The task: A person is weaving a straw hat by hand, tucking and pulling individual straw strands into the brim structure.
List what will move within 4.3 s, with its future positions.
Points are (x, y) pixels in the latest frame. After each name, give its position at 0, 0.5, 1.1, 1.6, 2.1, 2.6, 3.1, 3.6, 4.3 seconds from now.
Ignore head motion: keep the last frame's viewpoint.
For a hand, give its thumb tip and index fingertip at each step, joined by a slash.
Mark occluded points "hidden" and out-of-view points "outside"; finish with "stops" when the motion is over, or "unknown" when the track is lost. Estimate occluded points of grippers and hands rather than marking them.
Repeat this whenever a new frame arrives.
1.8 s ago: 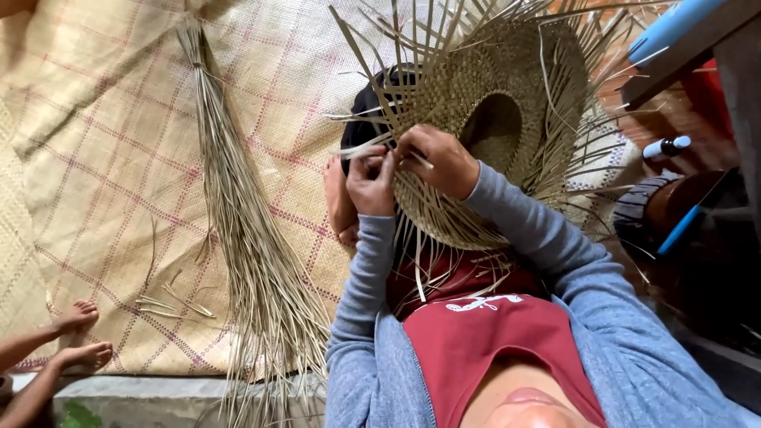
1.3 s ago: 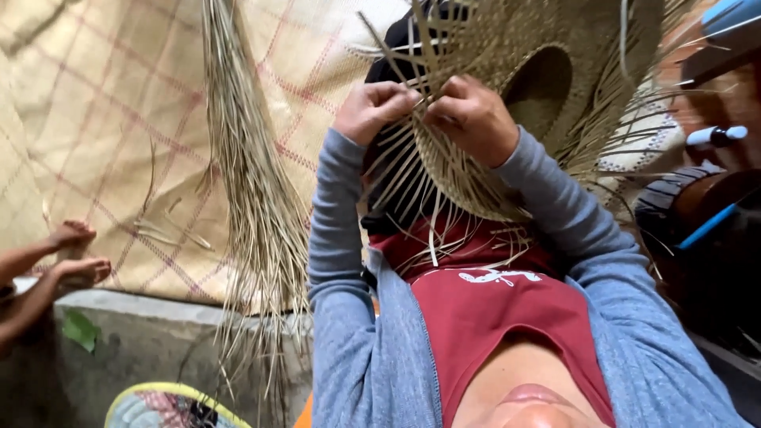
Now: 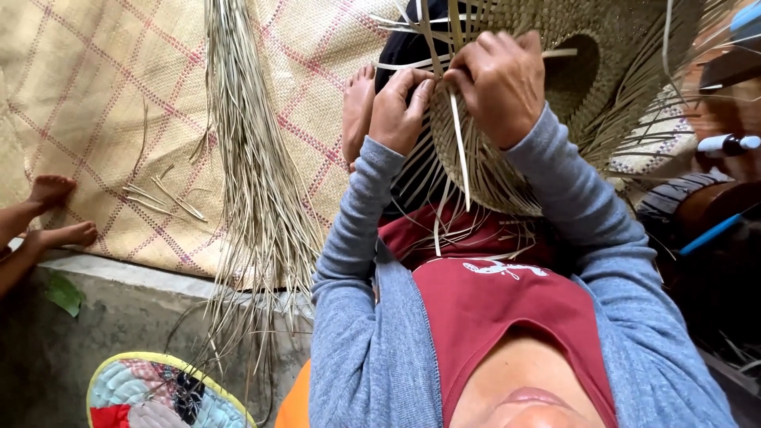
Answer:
left hand: (429, 85)/(433, 83) (429, 90)/(430, 79) (433, 87)/(436, 80) (436, 89)/(441, 71) (448, 89)/(445, 75) (440, 83)/(443, 74) (448, 88)/(440, 70) (448, 69)/(439, 72) (435, 76)/(432, 79)
right hand: (447, 64)/(463, 64) (456, 98)/(442, 68) (447, 90)/(443, 91) (451, 65)/(452, 60) (442, 59)/(446, 54) (451, 72)/(459, 68) (467, 80)/(458, 71) (456, 90)/(462, 64) (430, 92)/(463, 86)

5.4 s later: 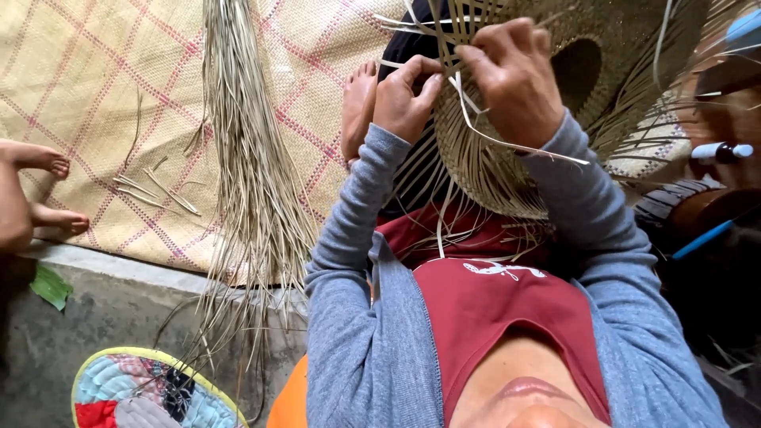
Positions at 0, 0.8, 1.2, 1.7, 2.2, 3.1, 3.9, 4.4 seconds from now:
woven straw hat: (564, 77) (566, 78) (564, 81) (561, 79) (575, 78) (580, 77) (563, 85) (567, 80)
left hand: (438, 80)/(443, 71) (446, 76)/(450, 62) (452, 72)/(454, 59) (454, 73)/(449, 66) (452, 75)/(443, 59) (451, 37)/(437, 71) (442, 77)/(438, 66) (441, 80)/(441, 71)
right hand: (460, 59)/(463, 39) (456, 62)/(464, 56) (465, 57)/(469, 52) (473, 85)/(463, 78) (463, 80)/(469, 54) (452, 88)/(460, 54) (451, 88)/(457, 80) (463, 64)/(474, 63)

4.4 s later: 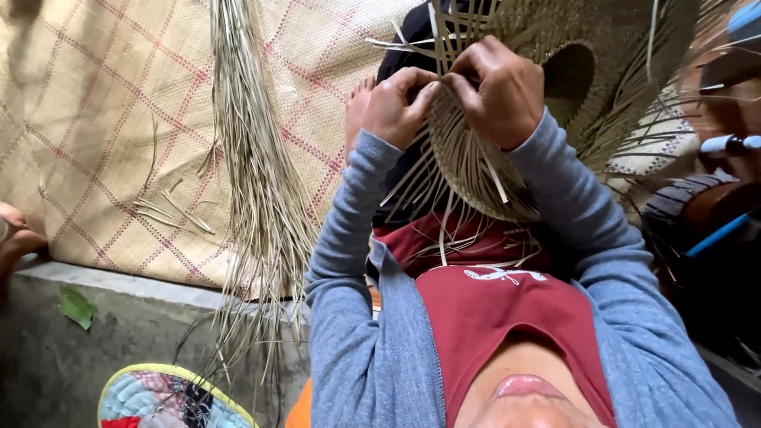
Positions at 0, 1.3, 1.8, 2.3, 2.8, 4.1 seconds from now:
woven straw hat: (556, 83) (563, 85) (562, 82) (558, 88) (557, 87) (537, 91)
left hand: (434, 90)/(434, 83) (435, 86)/(437, 82) (433, 87)/(436, 73) (446, 82)/(440, 79) (441, 81)/(442, 74) (434, 145)/(426, 155)
right hand: (454, 75)/(463, 73) (452, 88)/(444, 95) (444, 61)/(450, 55) (455, 72)/(458, 65) (452, 88)/(459, 79) (481, 213)/(450, 209)

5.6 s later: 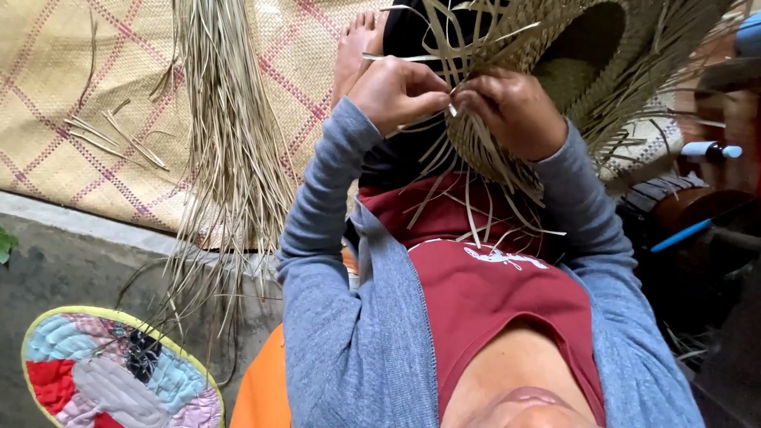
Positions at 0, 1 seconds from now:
right hand: (462, 100)/(461, 95) (467, 81)/(478, 78)

